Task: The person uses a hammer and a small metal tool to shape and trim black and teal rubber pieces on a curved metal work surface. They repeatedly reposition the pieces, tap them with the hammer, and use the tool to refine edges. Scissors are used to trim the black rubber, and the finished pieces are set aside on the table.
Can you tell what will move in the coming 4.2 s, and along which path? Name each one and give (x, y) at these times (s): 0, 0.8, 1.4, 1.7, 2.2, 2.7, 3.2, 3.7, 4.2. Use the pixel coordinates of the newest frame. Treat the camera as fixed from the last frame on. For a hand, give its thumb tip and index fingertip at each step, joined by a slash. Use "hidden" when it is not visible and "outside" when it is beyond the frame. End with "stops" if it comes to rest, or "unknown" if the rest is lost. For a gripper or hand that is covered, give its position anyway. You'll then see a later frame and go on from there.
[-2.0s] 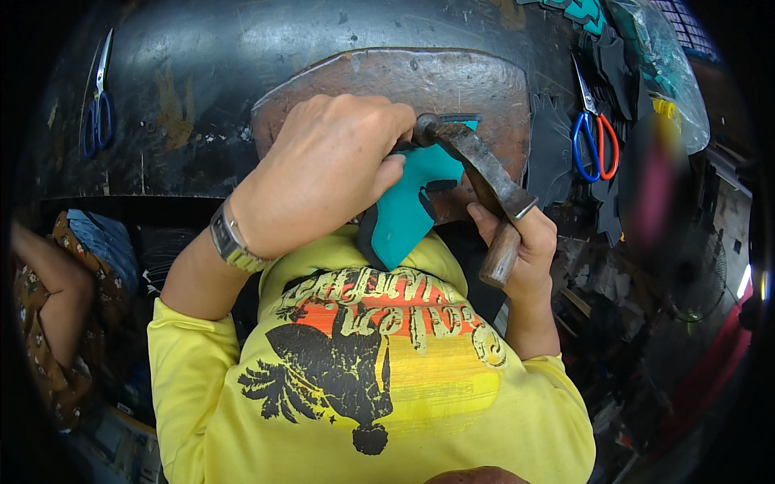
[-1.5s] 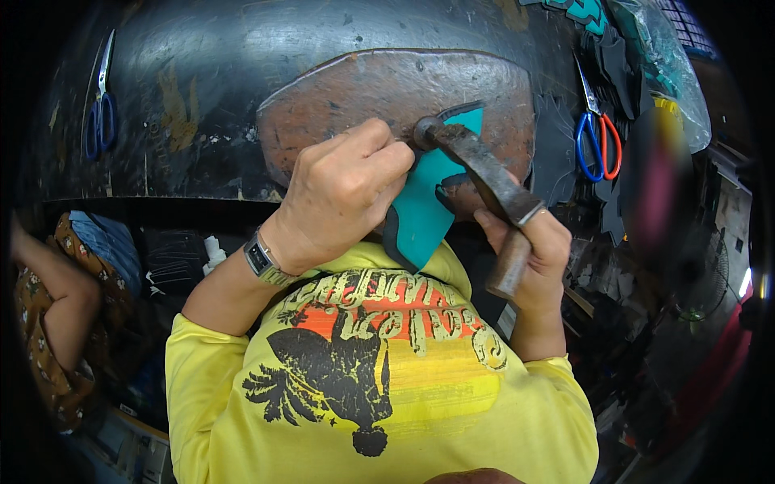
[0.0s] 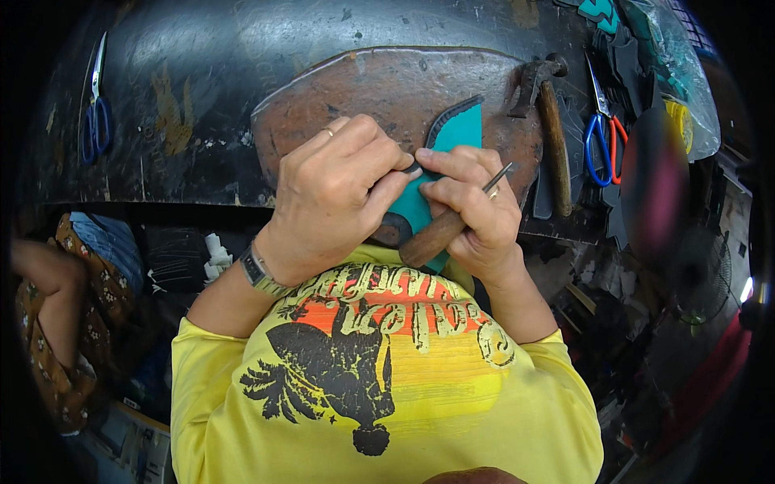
awl with short wooden handle: (448, 225) (441, 242) (430, 247) (433, 244) (431, 235) (431, 246) (421, 252) stops
teal and black Y-shaped rubber piece: (436, 181) (432, 182) (426, 179) (422, 186) (420, 181) (417, 187) (416, 184) (416, 183) (418, 191)
left hand: (398, 173)/(396, 166) (375, 190)/(384, 175) (369, 189)/(373, 178) (360, 184)/(369, 173) (361, 180)/(366, 172) (362, 179)/(367, 171) (353, 180)/(356, 166) (354, 174)/(363, 122) (366, 193)/(373, 120)
right hand: (424, 197)/(429, 186) (422, 227)/(427, 210) (415, 240)/(420, 223) (420, 236)/(419, 216) (407, 251)/(403, 227) (424, 232)/(417, 215) (411, 249)/(412, 219) (412, 252)/(417, 225) (411, 236)/(411, 214)

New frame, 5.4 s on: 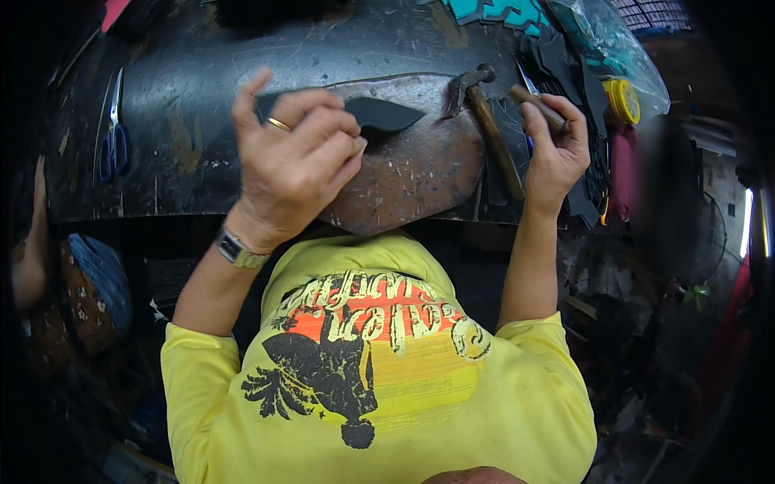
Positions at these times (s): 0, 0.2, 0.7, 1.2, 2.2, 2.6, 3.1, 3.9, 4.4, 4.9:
claw hammer with wooden handle: (486, 120) (486, 120) (494, 105) (476, 133) (493, 131) (484, 114) (487, 114) (465, 149) (439, 95) (443, 99)
awl with short wooden handle: (538, 108) (543, 100) (520, 89) (490, 76) stops
teal and black Y-shaped rubber piece: (345, 114) (342, 120) (348, 127) (349, 129) (349, 128) (349, 121) (340, 123) (348, 134) (360, 133) (361, 133)
left hand: (360, 142)/(350, 148) (367, 188)/(357, 168) (345, 153)/(345, 129) (342, 145)/(344, 114) (341, 142)/(352, 118) (337, 149)/(367, 132) (321, 133)/(320, 82) (258, 140)/(277, 113) (280, 159)/(314, 134) (303, 144)/(322, 127)
right hand: (523, 111)/(541, 99) (534, 104)/(544, 93) (504, 119)/(510, 94) (460, 182)/(463, 151) (483, 179)/(490, 138) (488, 134)/(496, 98) (486, 160)/(495, 115) (451, 192)/(466, 142) (413, 162)/(407, 133) (337, 204)/(316, 165)

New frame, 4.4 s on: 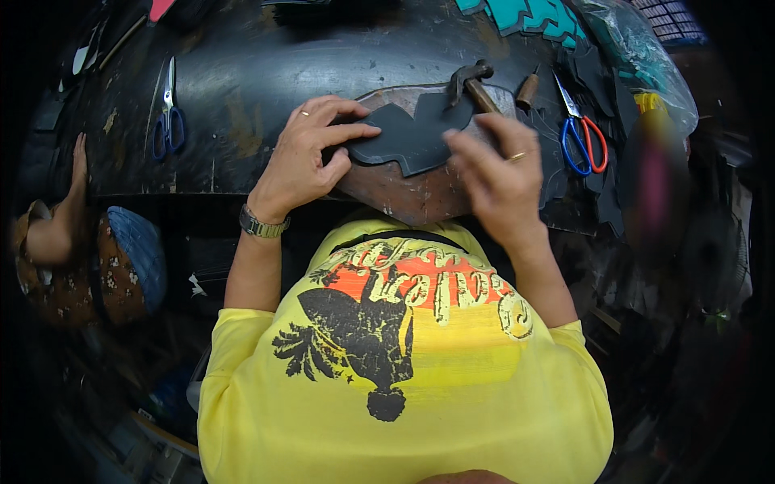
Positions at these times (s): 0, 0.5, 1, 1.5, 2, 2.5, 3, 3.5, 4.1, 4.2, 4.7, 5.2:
claw hammer with wooden handle: (484, 104) (487, 108) (487, 108) (487, 108) (487, 108) (490, 98) (495, 162) (495, 167) (511, 132) (519, 115) (488, 94) (506, 166)
teal and black Y-shaped rubber piece: (412, 133) (412, 133) (409, 129) (408, 134) (412, 136) (455, 169) (435, 150) (437, 151) (429, 163) (429, 168) (431, 185) (430, 184)
left hand: (337, 151)/(369, 130) (358, 139)/(376, 125) (334, 134)/(365, 122) (347, 153)/(367, 123) (347, 155)/(357, 138) (416, 101)/(413, 97) (399, 111)/(396, 100) (431, 145)/(412, 134) (413, 147)/(414, 130) (414, 156)/(419, 135) (419, 169)/(434, 149) (416, 180)/(432, 153)
right hand: (458, 163)/(455, 136) (387, 196)/(370, 159) (370, 197)/(352, 155) (393, 209)/(395, 188) (441, 163)/(437, 131) (498, 129)/(503, 99) (510, 203)/(507, 162) (502, 205)/(508, 167) (511, 167)/(521, 129) (517, 139)/(527, 104) (503, 121)/(497, 87) (514, 205)/(517, 164)

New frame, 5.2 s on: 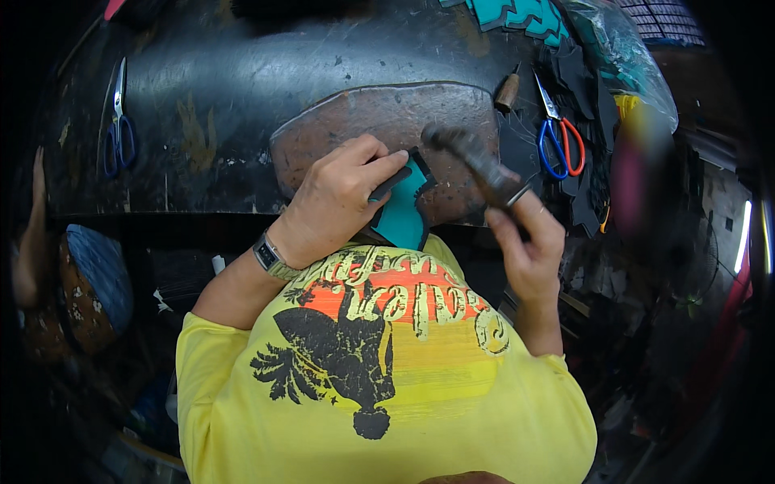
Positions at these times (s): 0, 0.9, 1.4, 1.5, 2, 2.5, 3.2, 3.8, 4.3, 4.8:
claw hammer with wooden handle: (484, 175) (462, 182) (460, 182) (471, 182) (460, 184) (459, 182) (461, 178) (489, 144) stops
left hand: (385, 189)/(403, 160) (380, 189)/(402, 157) (383, 186)/(400, 158) (383, 192)/(405, 155) (384, 190)/(405, 158) (385, 186)/(394, 170) (379, 189)/(391, 168) (378, 180)/(385, 164) (383, 183)/(388, 167) (386, 178)/(388, 159)
right hand: (490, 215)/(497, 174) (471, 220)/(479, 184) (469, 220)/(475, 184) (470, 220)/(478, 184) (460, 220)/(465, 184) (461, 219)/(467, 184) (463, 213)/(470, 178) (525, 129)/(526, 108) (462, 177)/(457, 153) (409, 195)/(397, 153)

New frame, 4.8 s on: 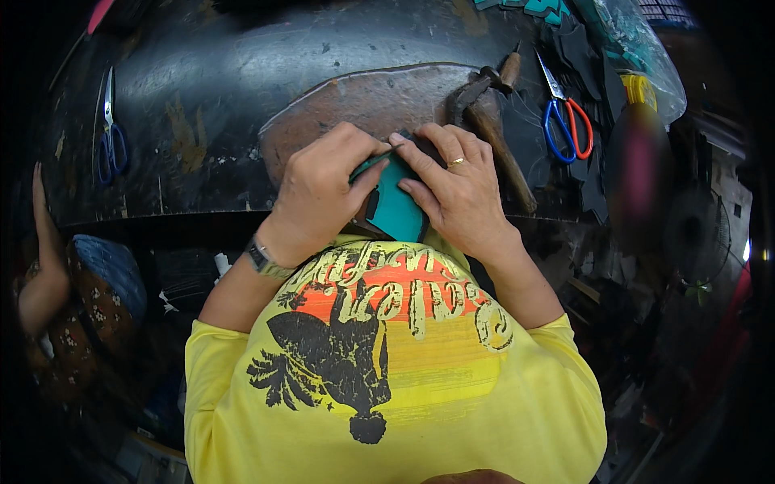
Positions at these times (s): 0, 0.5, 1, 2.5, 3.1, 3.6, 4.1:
teal and black Y-shaped rubber piece: (395, 184) (391, 179) (399, 173) (404, 174) (395, 163) (385, 165) (391, 175)
left hand: (381, 167)/(382, 148) (368, 155)/(372, 137) (364, 167)/(372, 151) (372, 171)/(378, 158) (370, 162)/(367, 148) (350, 160)/(356, 142) (348, 178)/(356, 158)
right hand: (407, 183)/(393, 140) (405, 182)/(396, 139) (491, 152)/(491, 109) (435, 180)/(432, 129) (403, 171)/(403, 111) (399, 179)/(369, 141) (396, 212)/(373, 181)

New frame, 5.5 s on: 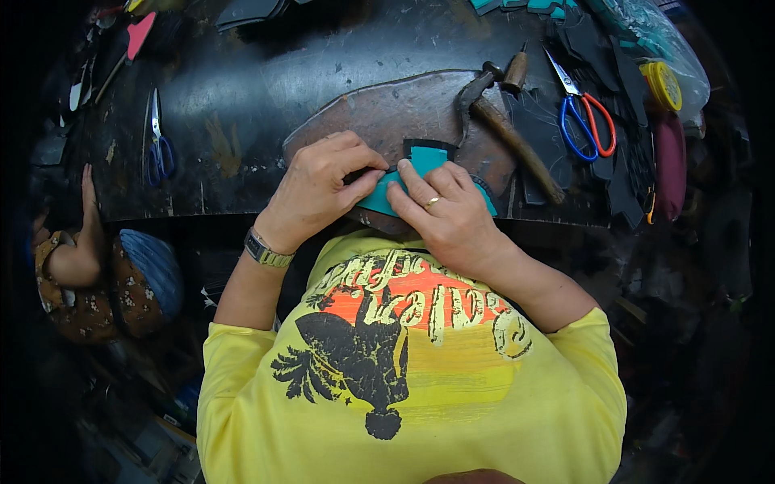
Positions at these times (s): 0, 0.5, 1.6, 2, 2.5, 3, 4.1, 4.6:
claw hammer with wooden handle: (500, 127) (500, 127) (500, 127) (500, 127) (515, 107) (521, 143) (519, 115) (519, 115)
teal and black Y-shaped rubber piece: (420, 177) (417, 172) (415, 171) (421, 169) (440, 159) (441, 159) (432, 150) (429, 148)
left hand: (375, 179)/(377, 166) (367, 173)/(377, 162) (375, 164)/(382, 153) (376, 164)/(382, 152) (392, 156)/(394, 145) (392, 155)/(394, 145) (383, 153)/(385, 144) (386, 153)/(386, 144)
right hand: (412, 215)/(398, 188) (408, 208)/(395, 183) (416, 204)/(393, 181) (412, 204)/(384, 180) (527, 129)/(521, 85) (485, 177)/(491, 136) (409, 171)/(403, 143) (407, 172)/(403, 149)

